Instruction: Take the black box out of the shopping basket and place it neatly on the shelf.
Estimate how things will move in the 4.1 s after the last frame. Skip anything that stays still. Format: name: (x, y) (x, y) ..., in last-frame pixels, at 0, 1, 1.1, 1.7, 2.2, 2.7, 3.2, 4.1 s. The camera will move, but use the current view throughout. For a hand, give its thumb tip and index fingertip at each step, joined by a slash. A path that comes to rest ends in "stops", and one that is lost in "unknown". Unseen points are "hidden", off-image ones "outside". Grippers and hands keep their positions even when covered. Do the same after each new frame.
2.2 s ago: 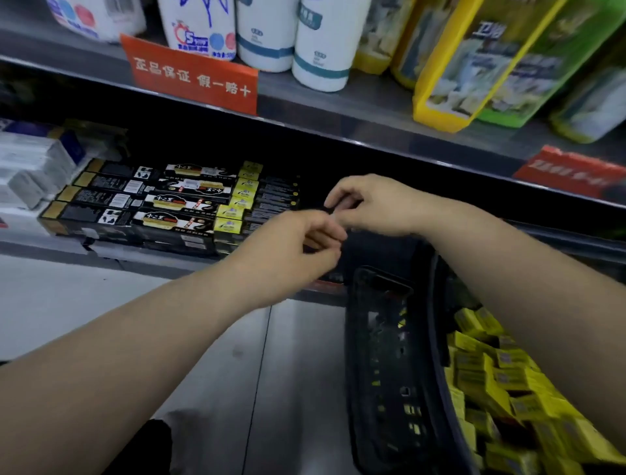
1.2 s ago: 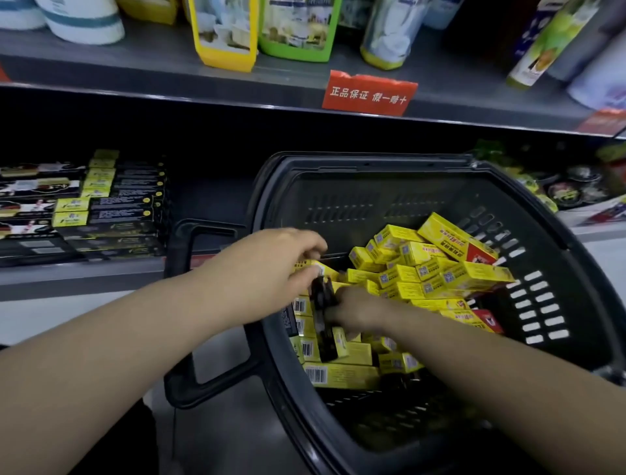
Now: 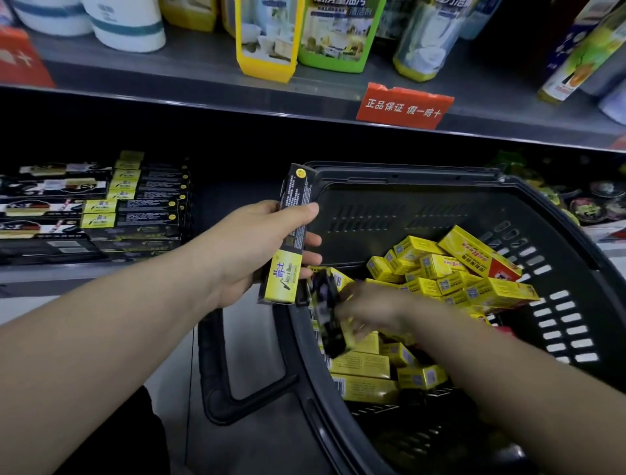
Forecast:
black box with yellow end: (289, 235) (83, 221) (80, 221) (74, 223) (92, 231) (89, 222) (140, 169) (139, 186)
black box with yellow end: (330, 313) (81, 222) (73, 220) (138, 161) (120, 174) (120, 174) hidden hidden
left hand: (320, 204)/(318, 213) (106, 182)/(149, 213) (103, 179)/(144, 213) (63, 173)/(69, 200) (77, 188)/(91, 207) (82, 181)/(92, 199) (80, 150)/(74, 156) (157, 226)/(156, 207)
right hand: (329, 314)/(329, 308) (144, 214)/(124, 162) (141, 210)/(123, 165) (175, 168)/(177, 155) (165, 238)/(157, 188) (160, 231)/(153, 176) (144, 179)/(150, 164) (155, 194)/(160, 164)

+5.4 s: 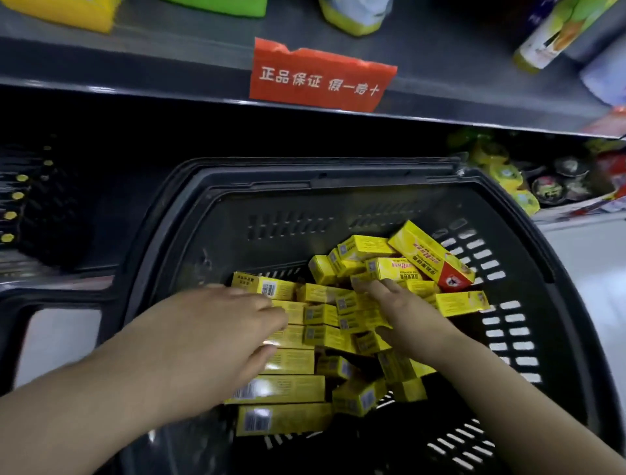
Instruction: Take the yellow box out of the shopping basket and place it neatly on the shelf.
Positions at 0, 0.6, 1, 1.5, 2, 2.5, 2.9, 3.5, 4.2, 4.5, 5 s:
yellow and red shoe cream box: (455, 304) (427, 313) (456, 367) (374, 386) (339, 409) (331, 399) (352, 447) (345, 405) (297, 375) (288, 365) (307, 352)
yellow and red shoe cream box: (393, 268) (393, 268) (393, 268) (393, 268) (393, 268) (407, 300) (420, 334) (371, 347) (329, 335) (313, 328) (339, 326)
left hand: (295, 346)/(302, 323) (322, 326)/(328, 303) (389, 367)/(379, 341) (385, 391)/(359, 366) (347, 396)/(354, 377) (347, 379)/(345, 369) (362, 416)/(370, 399) (365, 368)/(372, 360) (351, 348)/(328, 326) (348, 354)/(312, 326) (373, 350)/(331, 322)
right hand: (376, 327)/(354, 281) (433, 331)/(418, 299) (456, 314)/(467, 290) (436, 290)/(412, 269) (417, 334)/(419, 274) (404, 298)/(421, 270) (458, 304)/(408, 305) (406, 312)/(363, 305) (343, 406)/(332, 357) (377, 302)/(374, 287) (434, 283)/(442, 278)

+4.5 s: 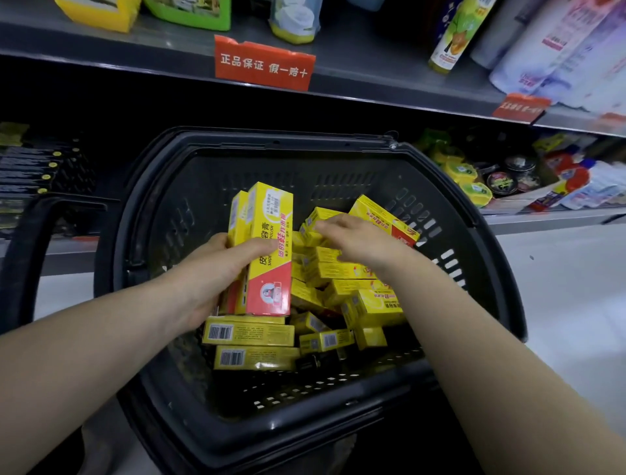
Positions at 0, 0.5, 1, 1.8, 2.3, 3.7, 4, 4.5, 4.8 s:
yellow and red shoe cream box: (237, 250) (251, 241) (237, 225) outside outside outside outside outside (9, 215)
yellow and red shoe cream box: (267, 250) (286, 247) (270, 223) (19, 168) outside outside outside (40, 219) (93, 193)
yellow and red shoe cream box: (385, 221) (383, 230) (305, 213) (60, 133) (13, 151) (110, 205) (100, 215) outside outside
left hand: (280, 242)/(264, 242) (297, 237)/(278, 239) (283, 202)/(263, 214) outside/(17, 170) outside outside outside (12, 182)/(3, 206) outside/(39, 197)
right hand: (314, 225)/(319, 225) (382, 240)/(391, 238) (303, 211)/(288, 198) (85, 128)/(73, 144) (10, 147)/(38, 131) (162, 207)/(145, 190) (159, 230)/(140, 209) outside (46, 135)/(42, 150)

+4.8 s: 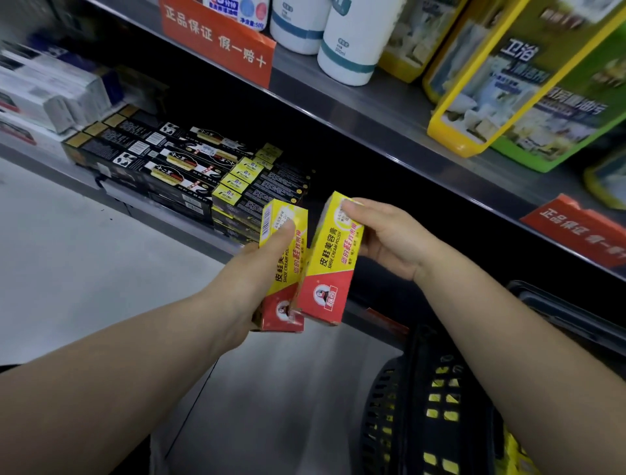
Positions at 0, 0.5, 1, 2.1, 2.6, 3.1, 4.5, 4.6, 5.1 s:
yellow and red shoe cream box: (282, 266) (295, 268) (289, 253) (239, 260) (243, 258) (250, 265) (319, 272) (319, 288) (295, 242)
yellow and red shoe cream box: (330, 259) (345, 251) (348, 243) (324, 255) (336, 290) (332, 237) hidden hidden hidden
left hand: (301, 223)/(299, 251) (330, 233)/(312, 256) (331, 239)/(297, 237) (270, 233)/(242, 245) (270, 237)/(247, 243) (257, 242)/(238, 248) (335, 280)/(320, 221) (342, 284)/(329, 227) (306, 219)/(302, 231)
right hand: (338, 207)/(327, 218) (368, 201)/(349, 200) (356, 224)/(350, 213) (342, 273)/(372, 239) (367, 309)/(330, 295) (339, 245)/(340, 227) (309, 260)/(335, 236) (295, 260)/(322, 236) (308, 305)/(312, 241)

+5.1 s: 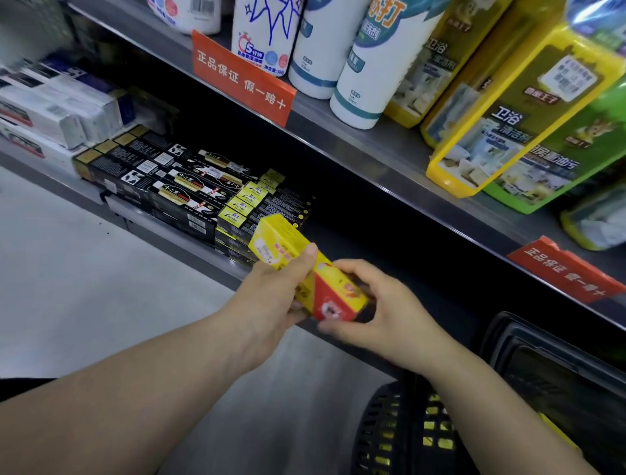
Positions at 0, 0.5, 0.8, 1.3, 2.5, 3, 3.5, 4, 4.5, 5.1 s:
yellow and red shoe cream box: (307, 269) (305, 280) (299, 308) (344, 243) (321, 258) stops
left hand: (316, 247)/(308, 257) (321, 272)/(307, 267) (323, 287)/(304, 285) (287, 276)/(286, 270) (403, 325)/(408, 313) outside outside outside outside/(548, 474) outside
right hand: (316, 329)/(321, 268) (290, 327)/(304, 230) (333, 305)/(294, 243) (356, 254)/(362, 238) (402, 268)/(390, 265) outside outside outside outside outside

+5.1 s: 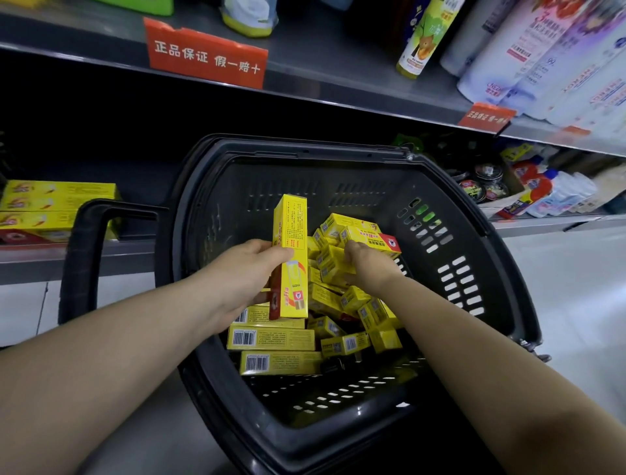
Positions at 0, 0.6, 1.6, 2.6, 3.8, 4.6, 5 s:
yellow and red shoe cream box: (290, 257) (288, 260) (273, 254) (39, 185) outside outside outside
yellow and red shoe cream box: (337, 266) (323, 259) (298, 264) (1, 177) outside outside (42, 153)
yellow and red shoe cream box: (372, 241) (372, 241) (372, 241) (161, 174) (65, 177) outside outside
left hand: (292, 250)/(293, 253) (293, 243)/(287, 250) (307, 258)/(264, 239) (61, 160)/(81, 156) outside outside outside
right hand: (344, 277)/(347, 259) (318, 213)/(327, 212) (343, 267)/(341, 247) (108, 117)/(116, 123) (84, 190)/(93, 171) (46, 106)/(44, 101) (71, 148)/(87, 146)

